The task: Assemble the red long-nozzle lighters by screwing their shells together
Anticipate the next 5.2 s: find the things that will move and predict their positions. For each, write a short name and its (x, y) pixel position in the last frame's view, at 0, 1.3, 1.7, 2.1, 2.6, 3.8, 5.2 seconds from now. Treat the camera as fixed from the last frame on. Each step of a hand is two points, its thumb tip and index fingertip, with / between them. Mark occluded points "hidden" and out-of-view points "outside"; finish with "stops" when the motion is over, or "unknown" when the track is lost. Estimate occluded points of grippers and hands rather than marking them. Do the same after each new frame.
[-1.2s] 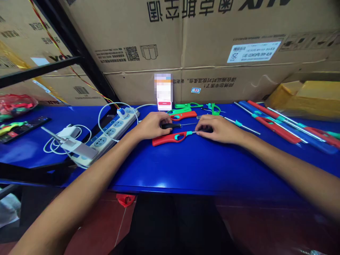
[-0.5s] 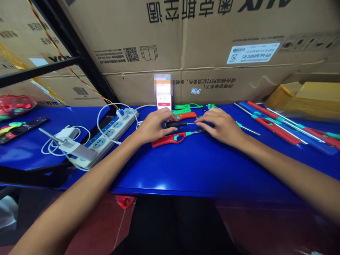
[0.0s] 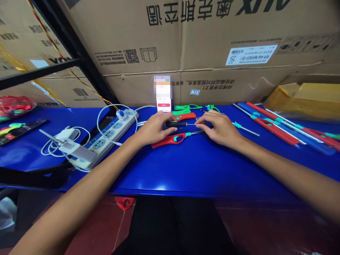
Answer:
black and yellow screwdriver: (180, 125) (179, 124) (178, 123) (177, 118) (169, 114) stops
left hand: (176, 129)/(176, 124) (173, 128)/(180, 122) (174, 127)/(177, 120) (173, 119)/(172, 115) (166, 112)/(165, 111) stops
right hand: (198, 125)/(197, 128) (196, 126)/(195, 128) (198, 125)/(195, 126) (197, 124)/(195, 126) (196, 130)/(194, 133) stops

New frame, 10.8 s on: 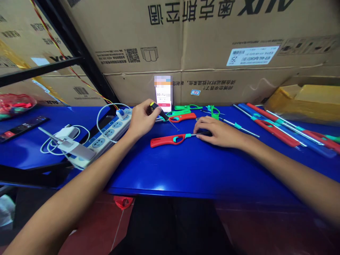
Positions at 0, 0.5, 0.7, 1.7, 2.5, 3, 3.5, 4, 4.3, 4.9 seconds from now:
black and yellow screwdriver: (163, 114) (163, 114) (163, 113) (171, 115) (171, 114) (172, 114) (173, 115) (175, 117) stops
left hand: (159, 109)/(158, 112) (159, 109)/(159, 111) (159, 108)/(158, 110) (166, 107)/(163, 112) (167, 107)/(164, 111) (168, 107)/(165, 111) (170, 113)/(168, 109) (168, 119)/(171, 112) (167, 119)/(172, 111) (170, 116)/(169, 119)
right hand: (197, 136)/(195, 136) (197, 136)/(195, 136) (197, 136)/(195, 136) (193, 131)/(191, 132) (194, 130)/(193, 133) (194, 130)/(194, 133) (195, 130)/(194, 133) (197, 128)/(196, 131) stops

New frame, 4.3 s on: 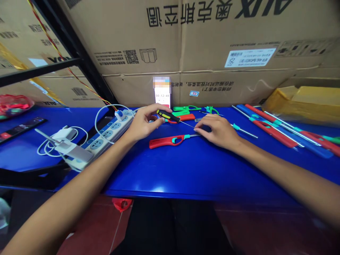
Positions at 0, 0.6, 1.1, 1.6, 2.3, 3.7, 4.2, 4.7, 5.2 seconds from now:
black and yellow screwdriver: (174, 118) (173, 120) (174, 119) (174, 120) (175, 121) (173, 124) (173, 125) stops
left hand: (166, 120)/(171, 112) (169, 117)/(168, 120) (166, 122)/(172, 116) (170, 118)/(168, 121) (170, 123)/(170, 118) (170, 126)/(170, 124) (170, 128)/(171, 124) (169, 133)/(171, 127) (170, 132)/(171, 128)
right hand: (197, 129)/(196, 132) (197, 129)/(195, 132) (197, 129)/(195, 131) (197, 127)/(195, 130) (196, 127)/(193, 127) (197, 128)/(190, 125) (196, 128)/(193, 131) stops

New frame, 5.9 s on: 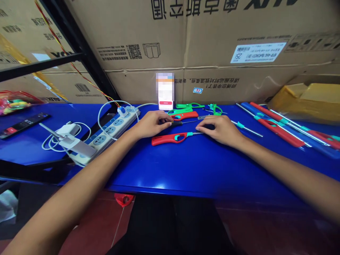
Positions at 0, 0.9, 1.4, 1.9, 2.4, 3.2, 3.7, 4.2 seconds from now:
left hand: (172, 123)/(175, 123) (172, 118)/(172, 123) (173, 120)/(173, 124) (173, 120)/(173, 124) (172, 119)/(174, 121) (188, 133)/(191, 133) (186, 130)/(187, 131) (176, 123)/(173, 127)
right hand: (198, 128)/(196, 131) (198, 127)/(196, 131) (199, 124)/(197, 127) (197, 123)/(196, 125) (197, 126)/(195, 124) (192, 131)/(193, 123) (191, 130)/(191, 121) (192, 137)/(191, 134)

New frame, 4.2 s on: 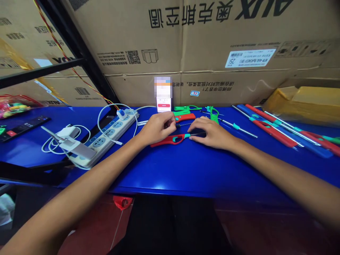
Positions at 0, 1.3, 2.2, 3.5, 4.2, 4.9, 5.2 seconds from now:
left hand: (174, 125)/(171, 128) (176, 124)/(175, 125) (179, 128)/(177, 127) (174, 120)/(172, 122) (173, 123)/(172, 126) (182, 128)/(181, 130) (185, 130)/(184, 132)
right hand: (190, 138)/(188, 135) (190, 137)/(189, 137) (191, 137)/(189, 136) (192, 137)/(190, 136) (192, 137)/(190, 136) (187, 133)/(184, 132) (186, 131)/(187, 133)

